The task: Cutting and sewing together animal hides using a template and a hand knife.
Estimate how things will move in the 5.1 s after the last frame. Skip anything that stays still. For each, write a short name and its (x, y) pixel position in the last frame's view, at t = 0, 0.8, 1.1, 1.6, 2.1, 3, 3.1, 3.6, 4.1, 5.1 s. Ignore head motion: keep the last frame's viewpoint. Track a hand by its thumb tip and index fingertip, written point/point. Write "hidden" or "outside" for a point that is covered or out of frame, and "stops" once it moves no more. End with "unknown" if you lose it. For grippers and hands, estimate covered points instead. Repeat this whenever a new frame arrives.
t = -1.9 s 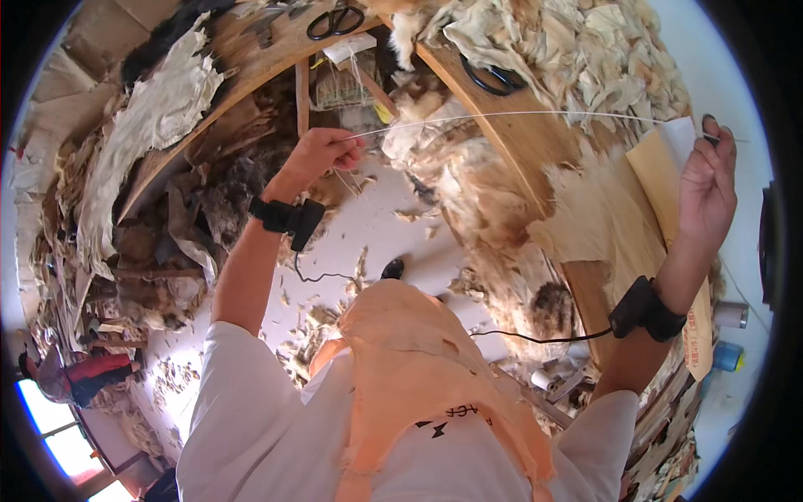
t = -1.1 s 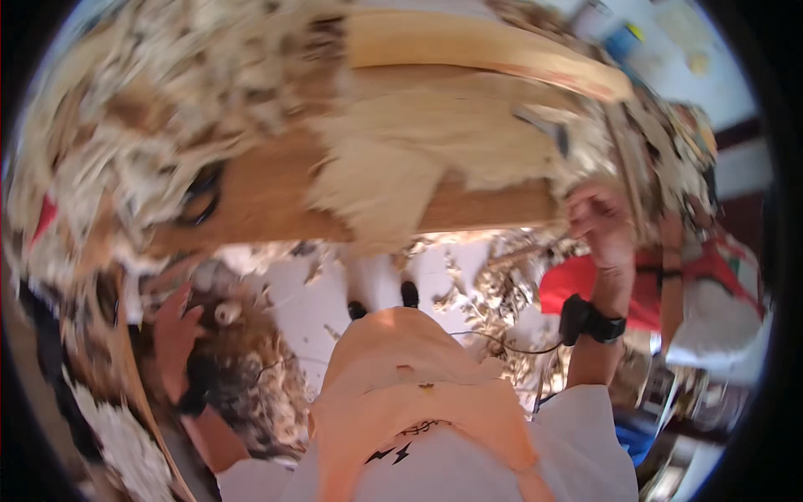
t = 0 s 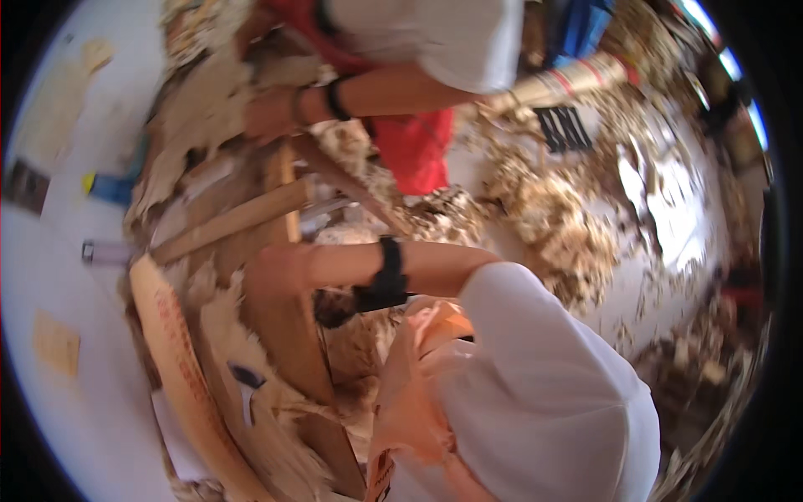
silver-handled crescent knife: (247, 387) (247, 387) (247, 387) (247, 387) (247, 387) (247, 382) (240, 368) (215, 231) (193, 182) (238, 422)
flat wooden slat: (232, 222) (232, 222) (232, 222) (232, 222) (232, 222) (232, 222) (232, 222) (231, 214) (194, 186) (242, 448)
white and tan paper template: (182, 376) (182, 376) (182, 376) (203, 387) (206, 397) (209, 417) (210, 413) (203, 408) (222, 448) (262, 461)
left hand: outside outside outside outside/(261, 496) outside outside outside outside outside outside
right hand: (273, 287)/(271, 286) (246, 147)/(251, 144) (222, 193)/(225, 186) (236, 329)/(232, 323) (248, 348)/(238, 338) (265, 372)/(251, 372) (254, 352)/(243, 350) (216, 232)/(212, 216) (204, 195)/(204, 175) (242, 399)/(226, 407)

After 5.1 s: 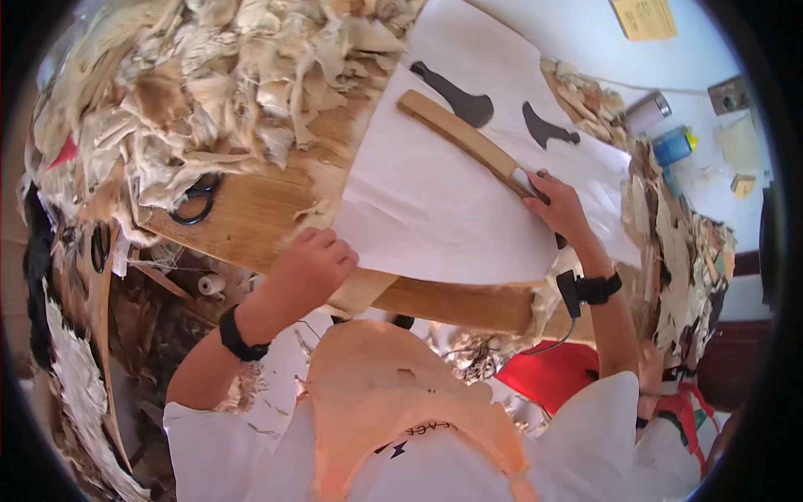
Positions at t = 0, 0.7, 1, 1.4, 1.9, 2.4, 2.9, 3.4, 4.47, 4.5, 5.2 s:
silver-handled crescent knife: (533, 191) (565, 229) (542, 219) (592, 259) (608, 251) (449, 208) (392, 242) (396, 244) (334, 214) (334, 213) (384, 204)
flat wooden slat: (496, 157) (509, 222) (504, 217) (515, 212) stops
white and tan paper template: (470, 169) (506, 169) (491, 164) stops
small cream hide offcut: (360, 292) (360, 292) (360, 292) (360, 292) (360, 292) (360, 292) (377, 301) (378, 293) (251, 287) (247, 285) (250, 196)
left hand: (342, 269)/(347, 262) (356, 257)/(374, 204) (371, 261)/(412, 238) (368, 259)/(406, 246) (366, 258)/(402, 242) (378, 322)/(367, 275) (375, 314)/(373, 294) (378, 298)/(375, 290) (202, 306)/(215, 290) (188, 304)/(202, 288) (300, 246)/(314, 228)
right hand: (532, 199)/(532, 171) (545, 231)/(544, 218) (525, 213)/(519, 202) (576, 246)/(576, 238) (605, 242)/(607, 236) (435, 200)/(413, 210) (375, 264)/(365, 264) (379, 266)/(372, 265) (314, 242)/(301, 241) (312, 241)/(299, 240) (371, 206)/(357, 201)

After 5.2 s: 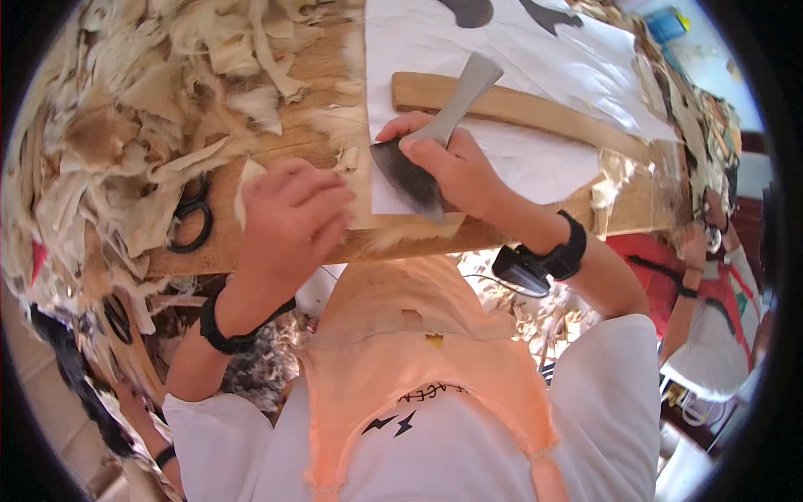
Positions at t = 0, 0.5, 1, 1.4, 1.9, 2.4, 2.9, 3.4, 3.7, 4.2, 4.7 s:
silver-handled crescent knife: (433, 141) (424, 177) (415, 178) (408, 149) (410, 121) (426, 95) (410, 98) (405, 96) (401, 90) (529, 59) (587, 98)
small cream hide offcut: (251, 188) (254, 184) (254, 184) (254, 184) (239, 78) hidden hidden hidden hidden hidden hidden
left hand: (336, 220)/(346, 194) (344, 232)/(357, 220) (352, 199)/(353, 195) (341, 177)/(347, 181) (198, 65)/(211, 53) (348, 126)/(358, 119) (347, 134)/(350, 125) (349, 116)/(355, 103) (337, 106)/(342, 107) (273, 217)/(278, 232) (408, 191)/(401, 186)
right hand: (407, 145)/(384, 143) (396, 175)/(386, 167) (388, 179)/(385, 170) (382, 151)/(382, 144) (387, 125)/(384, 121) (402, 92)/(391, 95) (386, 97)/(380, 99) (385, 100)/(382, 104) (384, 90)/(379, 95) (508, 57)/(499, 58) (578, 111)/(572, 85)

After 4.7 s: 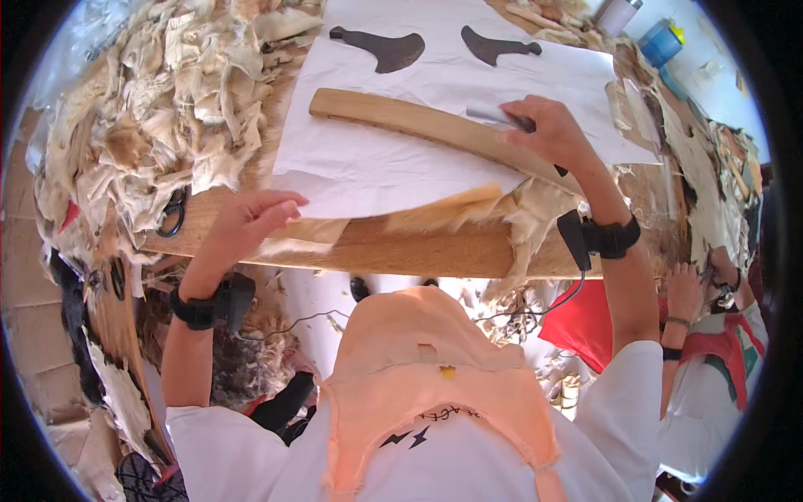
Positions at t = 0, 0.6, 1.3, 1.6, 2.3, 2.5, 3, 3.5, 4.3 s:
silver-handled crescent knife: (514, 122) (522, 145) stops
white and tan paper template: (439, 98) (439, 98) (439, 98) (432, 92) (435, 95) (437, 95) (438, 100) (411, 106) (476, 91)
left hand: (291, 208)/(299, 207) (267, 124)/(275, 133) (289, 69)/(286, 82) (315, 74)/(302, 82) (307, 64)/(308, 70) (313, 64)/(315, 69) (309, 66)/(307, 70) (285, 69)/(280, 71) (360, 242)/(375, 197)
right hand: (504, 137)/(502, 111) (521, 107)/(517, 95) (508, 34)/(517, 31) (506, 41)/(509, 34) (503, 39)/(507, 28) (505, 39)/(507, 28) (507, 38)/(510, 27) (484, 33)/(489, 22) (460, 135)/(462, 115)

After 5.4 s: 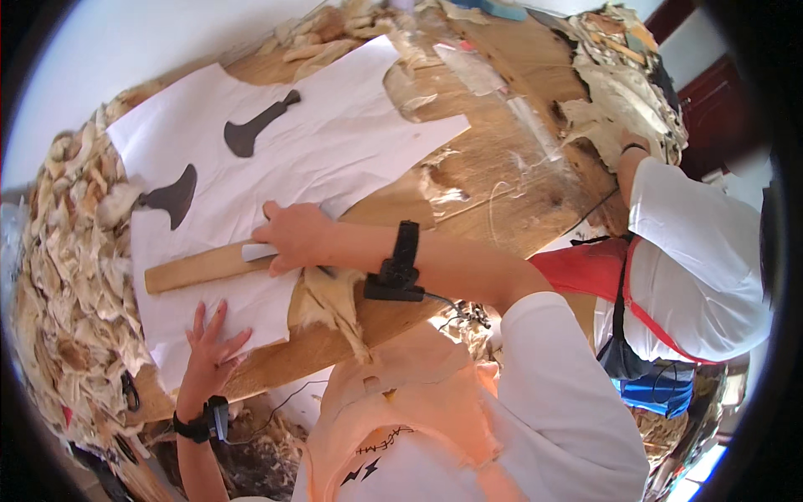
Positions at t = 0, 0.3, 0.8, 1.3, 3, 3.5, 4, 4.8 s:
silver-handled crescent knife: (279, 254) (281, 171) (258, 162) (277, 140) hidden (237, 117) (241, 152) (245, 174)
flat wooden slat: (270, 256) (265, 161) (233, 170) (228, 175) (239, 173) stops
white and tan paper template: (263, 188) (258, 202) (221, 152) (244, 168) stops
large ragged hide offcut: hidden (329, 286) (329, 286) (329, 286) (329, 286) (329, 286) (329, 286) (377, 208)
left hand: (237, 362)/(247, 335) (203, 331)/(201, 321) (146, 254)/(138, 251) (133, 305)/(125, 294) (206, 254)/(235, 259) (325, 224)/(326, 223) (360, 205)/(328, 200) (319, 220)/(316, 211)
right hand: (276, 261)/(264, 241) (293, 178)/(269, 147) (289, 153)/(251, 144) (301, 139)/(272, 135) unknown

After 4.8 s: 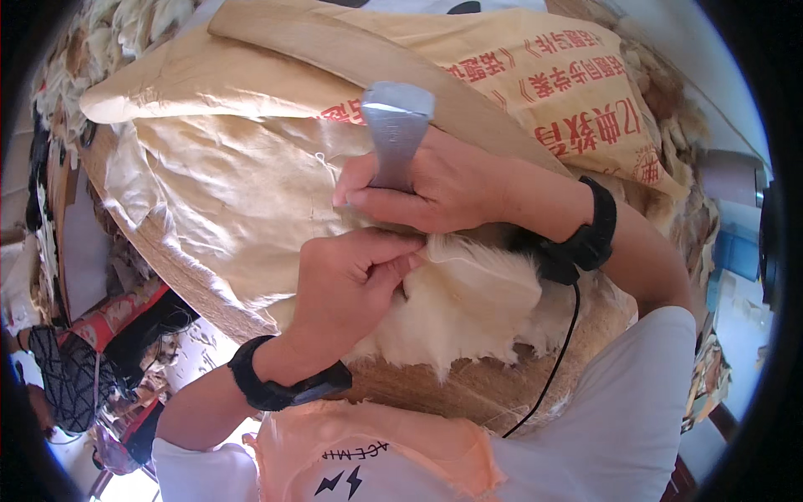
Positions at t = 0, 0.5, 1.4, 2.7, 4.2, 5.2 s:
silver-handled crescent knife: (394, 157) (428, 190) (413, 192) (291, 170) (174, 153) (244, 95)
large ragged hide offcut: (458, 301) (468, 306) (476, 306) (427, 284) (248, 246) (361, 292)
left hand: (401, 259)/(414, 244) (400, 266)/(414, 255) (375, 302)/(395, 276) (300, 249)/(295, 235) (148, 316)/(139, 301) (285, 315)/(294, 302)
right hand: (364, 203)/(356, 192) (394, 224)/(370, 219) (350, 224)/(327, 210) (269, 196)/(251, 193) (159, 189)/(169, 185) (231, 131)/(253, 94)

